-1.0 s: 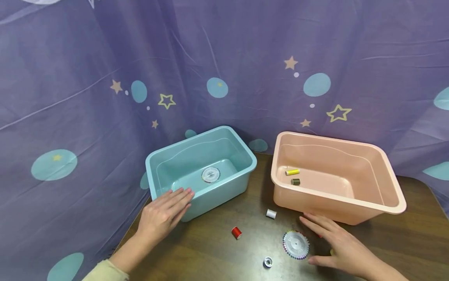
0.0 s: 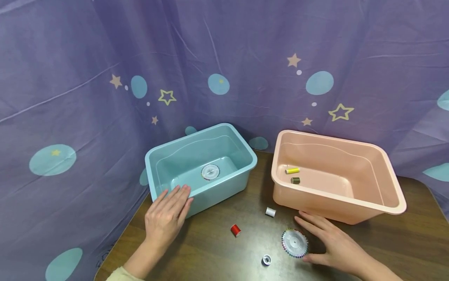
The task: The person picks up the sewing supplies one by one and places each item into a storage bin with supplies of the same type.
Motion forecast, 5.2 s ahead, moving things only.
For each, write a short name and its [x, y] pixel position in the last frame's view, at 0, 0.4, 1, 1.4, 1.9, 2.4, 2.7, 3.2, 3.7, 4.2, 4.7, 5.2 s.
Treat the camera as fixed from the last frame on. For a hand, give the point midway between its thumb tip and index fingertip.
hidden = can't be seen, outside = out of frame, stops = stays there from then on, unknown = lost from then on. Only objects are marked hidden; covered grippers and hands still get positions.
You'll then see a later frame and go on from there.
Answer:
round white pin wheel: [295, 243] [295, 243] [295, 243] [295, 243] [295, 243] [293, 242] [293, 243] [291, 244] [291, 244] [291, 243] [287, 237] [278, 229]
right hand: [293, 239] [288, 238] [289, 239] [288, 241] [285, 240] [285, 242] [284, 244] [284, 245] [284, 244] [286, 243] [281, 238] [272, 229]

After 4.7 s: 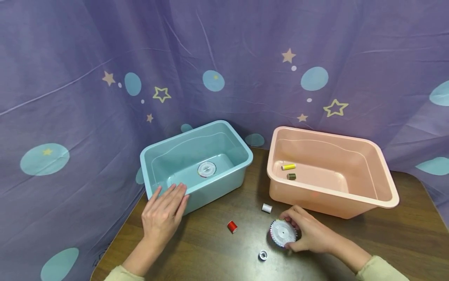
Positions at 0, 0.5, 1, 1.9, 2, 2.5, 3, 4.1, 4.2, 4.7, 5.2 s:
round white pin wheel: [283, 233] [274, 225] [263, 211] [239, 171] [235, 167] [221, 159] [214, 158] [216, 177] stops
right hand: [277, 233] [268, 225] [257, 211] [233, 172] [230, 168] [215, 159] [208, 159] [203, 163] [204, 162] [211, 155] [234, 154]

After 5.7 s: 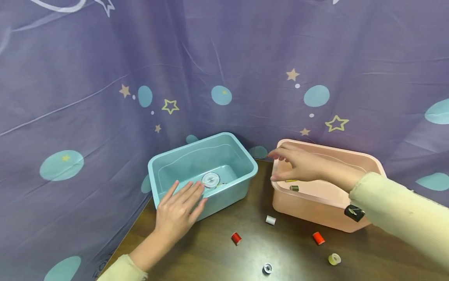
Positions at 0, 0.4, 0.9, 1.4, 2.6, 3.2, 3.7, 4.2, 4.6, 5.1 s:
left hand: [200, 191] [226, 189] [243, 199] [248, 209] [242, 236] [236, 238] stops
right hand: [265, 168] [293, 171] [325, 180] [349, 193] [370, 210] [374, 213] stops

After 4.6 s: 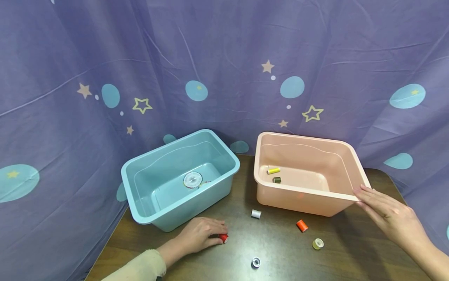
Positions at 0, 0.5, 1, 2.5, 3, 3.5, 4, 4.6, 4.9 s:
dark red thread spool: [224, 237] [225, 238] [229, 234] [249, 226] [259, 208] [267, 191] [280, 181] [298, 171] [304, 169]
left hand: [221, 238] [223, 238] [227, 235] [247, 226] [257, 207] [264, 191] [278, 183] [294, 173] [300, 170]

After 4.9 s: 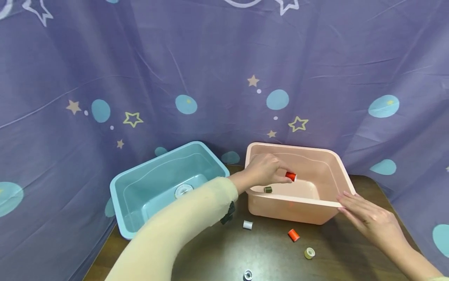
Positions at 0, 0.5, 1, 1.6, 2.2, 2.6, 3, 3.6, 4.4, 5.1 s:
dark red thread spool: [290, 176] [293, 174] [294, 174] [294, 172] [298, 167] [300, 163] [300, 163] [301, 163] [285, 188] [285, 188]
left hand: [287, 178] [289, 176] [291, 177] [291, 174] [295, 169] [297, 164] [298, 164] [298, 164] [293, 165] [286, 176]

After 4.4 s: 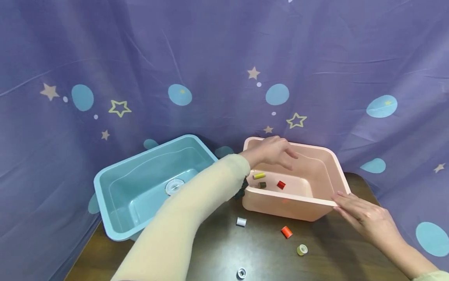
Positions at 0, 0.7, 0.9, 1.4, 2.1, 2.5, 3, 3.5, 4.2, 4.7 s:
left hand: [291, 163] [286, 175] [279, 180] [261, 197] [250, 227] [244, 226] [239, 225] [239, 224] [239, 222] [245, 224]

